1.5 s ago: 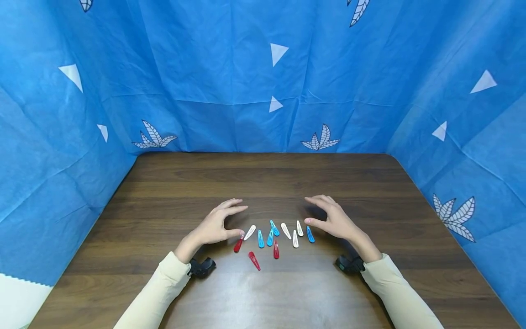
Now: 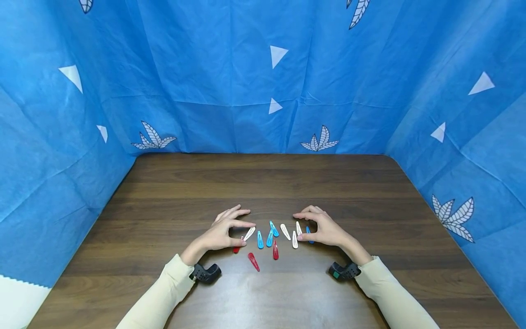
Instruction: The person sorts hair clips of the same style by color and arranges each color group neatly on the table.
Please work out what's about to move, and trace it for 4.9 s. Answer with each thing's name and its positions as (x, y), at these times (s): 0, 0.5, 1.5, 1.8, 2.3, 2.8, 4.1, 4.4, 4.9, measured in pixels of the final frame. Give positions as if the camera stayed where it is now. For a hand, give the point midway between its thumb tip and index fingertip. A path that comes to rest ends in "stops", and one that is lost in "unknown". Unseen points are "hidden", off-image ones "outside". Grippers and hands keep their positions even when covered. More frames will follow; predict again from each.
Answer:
white hair clip: (250, 233) (250, 233) (249, 233) (248, 232) (246, 223) (243, 200) (244, 182) stops
white hair clip: (298, 229) (298, 229) (299, 229) (299, 228) (299, 219) (291, 193) (253, 183) stops
left hand: (249, 237) (249, 237) (249, 237) (248, 237) (246, 228) (243, 203) (244, 183) stops
right hand: (295, 229) (296, 231) (296, 232) (296, 232) (297, 221) (289, 195) (251, 185) stops

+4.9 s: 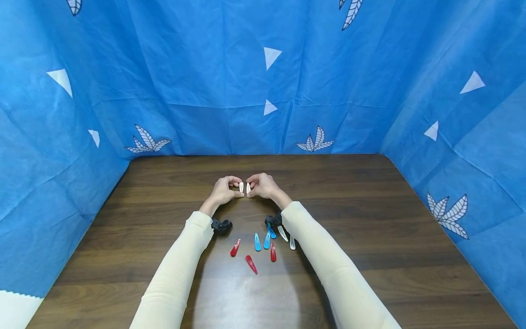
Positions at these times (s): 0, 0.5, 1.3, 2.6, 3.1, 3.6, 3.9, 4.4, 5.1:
right hand: (245, 190) (245, 190) (247, 188) (280, 211) (292, 236) (289, 244) stops

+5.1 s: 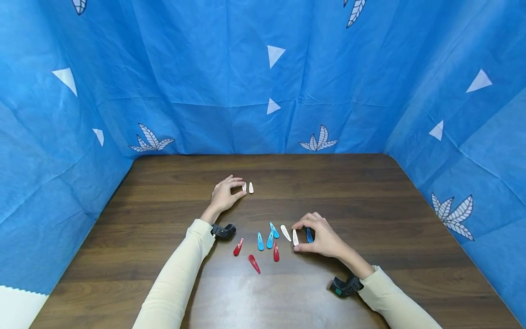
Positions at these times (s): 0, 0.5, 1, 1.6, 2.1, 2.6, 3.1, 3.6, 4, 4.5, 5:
white hair clip: (295, 238) (293, 214) (276, 184) (261, 177) (258, 184) stops
right hand: (292, 241) (292, 216) (274, 185) (259, 177) (255, 185) (254, 188) (254, 189) (256, 187) (266, 190) (280, 212) (283, 228)

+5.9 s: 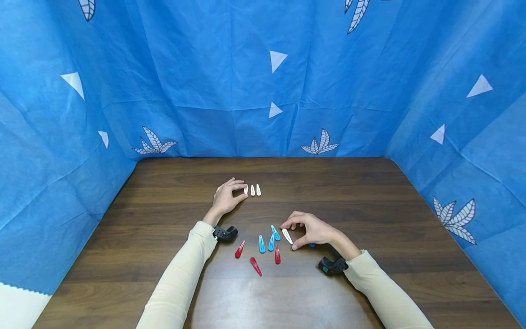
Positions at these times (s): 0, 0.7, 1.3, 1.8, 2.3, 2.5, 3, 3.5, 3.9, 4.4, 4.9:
white hair clip: (287, 236) (287, 236) (287, 233) (287, 203) (275, 178) (272, 176) (266, 181) (265, 188) stops
right hand: (285, 240) (285, 239) (285, 237) (286, 205) (274, 180) (270, 177) (265, 183) (262, 189) stops

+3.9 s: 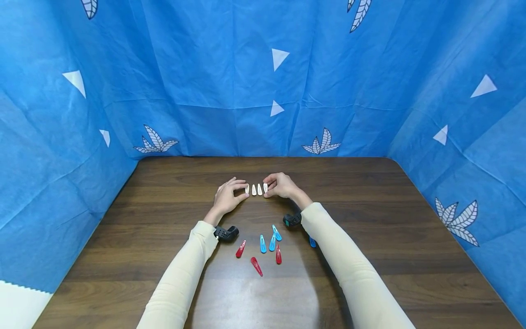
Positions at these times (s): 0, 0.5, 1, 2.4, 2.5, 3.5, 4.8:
right hand: (263, 190) (263, 191) (262, 190) (303, 206) (306, 211) (310, 240) (310, 240)

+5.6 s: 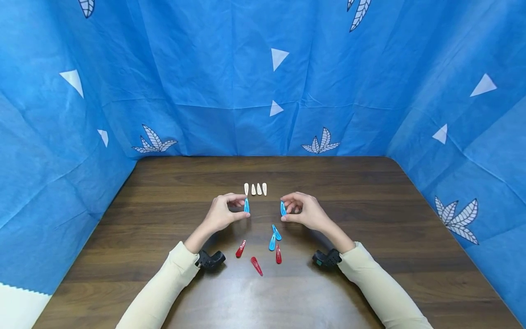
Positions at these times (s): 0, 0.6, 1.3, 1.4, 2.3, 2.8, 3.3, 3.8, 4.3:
blue hair clip: (283, 209) (257, 201) (253, 203) stops
right hand: (282, 210) (255, 203) (250, 205) (250, 206) (250, 206) (252, 205) (271, 214) (278, 229) (276, 233)

